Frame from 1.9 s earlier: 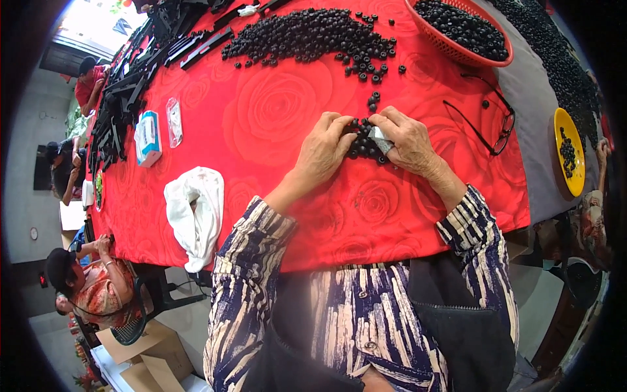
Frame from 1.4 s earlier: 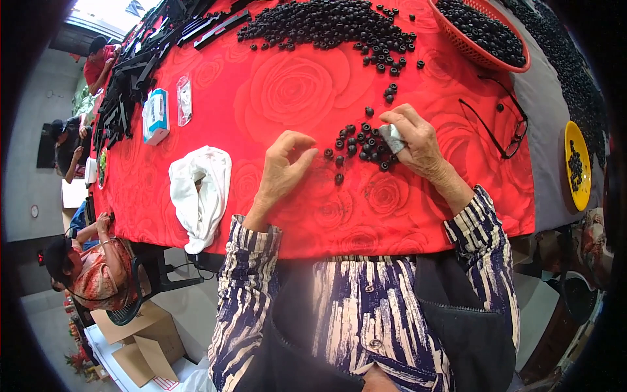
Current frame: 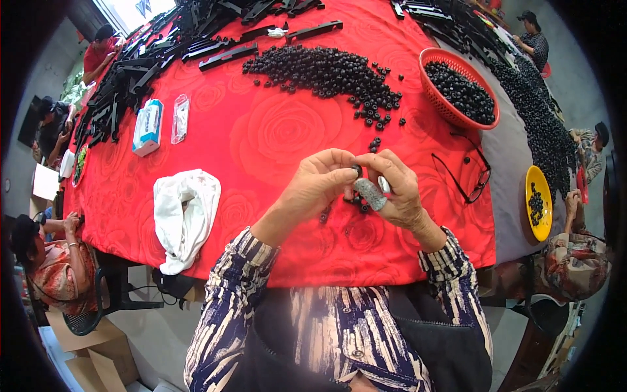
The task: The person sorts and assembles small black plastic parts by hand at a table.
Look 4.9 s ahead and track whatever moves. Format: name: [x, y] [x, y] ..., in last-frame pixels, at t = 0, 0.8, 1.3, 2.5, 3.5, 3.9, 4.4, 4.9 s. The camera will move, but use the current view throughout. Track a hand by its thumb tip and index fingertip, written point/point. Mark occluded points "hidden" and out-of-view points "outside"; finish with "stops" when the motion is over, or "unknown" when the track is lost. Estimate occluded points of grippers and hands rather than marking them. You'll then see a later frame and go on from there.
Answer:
small metal trimming knife: [384, 184] [373, 192] [367, 174] [351, 182] [350, 187] [350, 187] [350, 188] [351, 194]
round black plastic bead: [357, 171] [348, 179] [335, 183] [344, 190] [346, 194] stops
left hand: [347, 171]/[355, 161] [339, 174]/[351, 175] [326, 180]/[336, 178] [333, 188]/[343, 184] [335, 192]/[345, 187] [334, 192]/[344, 188] stops
right hand: [360, 184]/[360, 160] [353, 189]/[352, 169] [352, 190]/[350, 170] [361, 194]/[354, 172] [358, 197]/[352, 177] [357, 197]/[353, 177] [359, 200]/[353, 177] [355, 208]/[351, 179]

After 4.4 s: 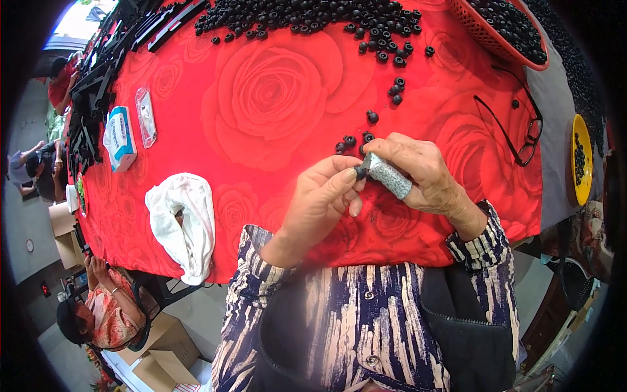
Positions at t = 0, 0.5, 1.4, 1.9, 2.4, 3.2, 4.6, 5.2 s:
small metal trimming knife: [367, 162] [370, 172] [392, 197] [409, 218] [409, 210] [371, 171] [378, 198] [399, 195]
round black plastic bead: [361, 172] [362, 178] [371, 190] [368, 194] [369, 196] [364, 184] [358, 183] [366, 185]
left hand: [346, 170]/[360, 164] [345, 177]/[358, 170] [357, 187]/[368, 186] [362, 200]/[368, 191] [366, 207]/[369, 192] [351, 184]/[362, 175] [344, 180]/[357, 178] [357, 191]/[363, 180]
right hand: [382, 175]/[370, 147] [378, 187]/[367, 153] [368, 210]/[365, 179] [376, 210]/[376, 192] [377, 206]/[385, 195] [378, 185]/[373, 157] [375, 210]/[369, 173] [379, 195]/[378, 180]

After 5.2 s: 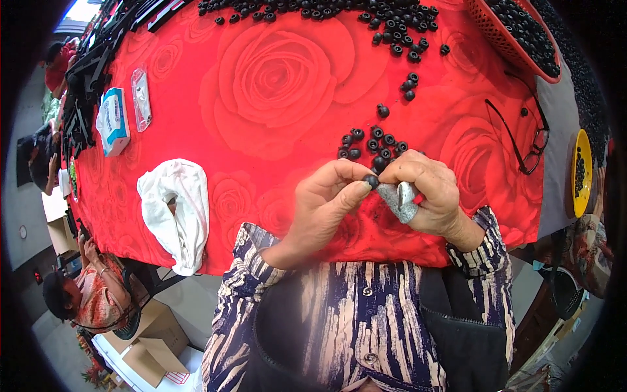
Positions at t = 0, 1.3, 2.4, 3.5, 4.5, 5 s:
small metal trimming knife: [405, 194] [404, 194] [404, 220] [408, 203] [380, 176] [380, 180]
right hand: [384, 193]/[386, 177] [374, 197]/[378, 174] [381, 206]/[375, 179] [376, 206]/[377, 167] [386, 188]/[385, 165] [382, 191]/[383, 170]

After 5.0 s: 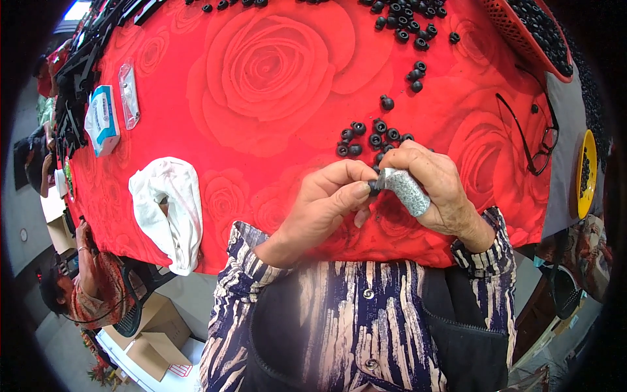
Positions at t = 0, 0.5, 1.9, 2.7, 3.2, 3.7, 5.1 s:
small metal trimming knife: [383, 178] [382, 176] [376, 182] [399, 196] [415, 188] [411, 205] [412, 221]
round black plastic bead: [373, 187] [374, 188] [369, 179] [376, 183] [373, 183] [374, 184] [379, 214]
left hand: [359, 183]/[374, 179] [360, 183]/[374, 179] [354, 176]/[369, 172] [359, 182]/[373, 177] [364, 194]/[369, 175] [369, 195]/[369, 175] [368, 208]/[380, 205]
right hand: [386, 190]/[387, 168] [387, 186]/[387, 165] [383, 190]/[381, 162] [382, 197]/[377, 164] [388, 192]/[387, 166] [387, 194]/[385, 177] [378, 223]/[377, 198]

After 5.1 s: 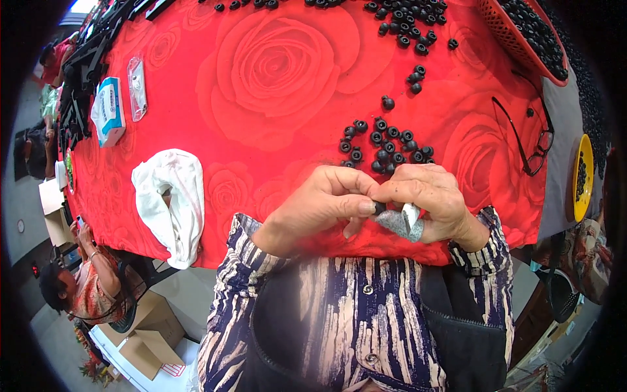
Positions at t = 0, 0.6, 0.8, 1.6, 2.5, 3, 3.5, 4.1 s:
small metal trimming knife: [410, 215] [413, 216] [419, 206] [408, 217] [412, 203] [414, 184] [405, 173] [380, 169]
round black plastic bead: [379, 208] [377, 184] [379, 186] [376, 191] [378, 183] [378, 191] [371, 178] [370, 180]
left hand: [369, 202]/[380, 200] [363, 178]/[377, 178] [364, 184]/[375, 178] [372, 194]/[374, 181] [368, 179]/[376, 182] [369, 186]/[377, 184] [357, 171]/[370, 172] [358, 173]/[370, 175]
right hand: [378, 218]/[378, 192] [388, 199]/[391, 180] [392, 193]/[394, 173] [391, 203]/[390, 185] [391, 196]/[391, 179] [390, 191]/[394, 177] [389, 193]/[389, 152] [386, 186]/[380, 155]

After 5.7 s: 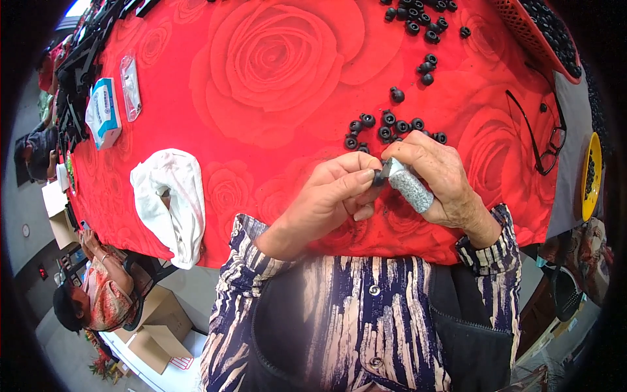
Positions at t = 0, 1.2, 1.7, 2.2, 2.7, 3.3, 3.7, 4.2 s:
small metal trimming knife: [389, 168] [410, 168] [420, 189] [433, 174] [413, 230] [409, 201] [409, 184] [400, 183]
round black plastic bead: [378, 177] [373, 172] [389, 185] [384, 181] [387, 182] [279, 106] [274, 110] [267, 113]
round black plastic bead: hidden hidden hidden hidden hidden [346, 179] [346, 179] [362, 159]
left hand: [367, 170]/[379, 176] [359, 167]/[376, 167] [377, 180]/[388, 181] [376, 185]/[380, 173] [374, 178]/[382, 176] [280, 110]/[275, 106] [263, 98]/[250, 100] [351, 164]/[341, 150]
right hand: [396, 184]/[391, 154] [401, 185]/[397, 148] [390, 197]/[387, 170] [402, 182]/[398, 158] [406, 200]/[399, 178] [392, 176]/[402, 162] [391, 159]/[399, 151] [389, 164]/[392, 155]

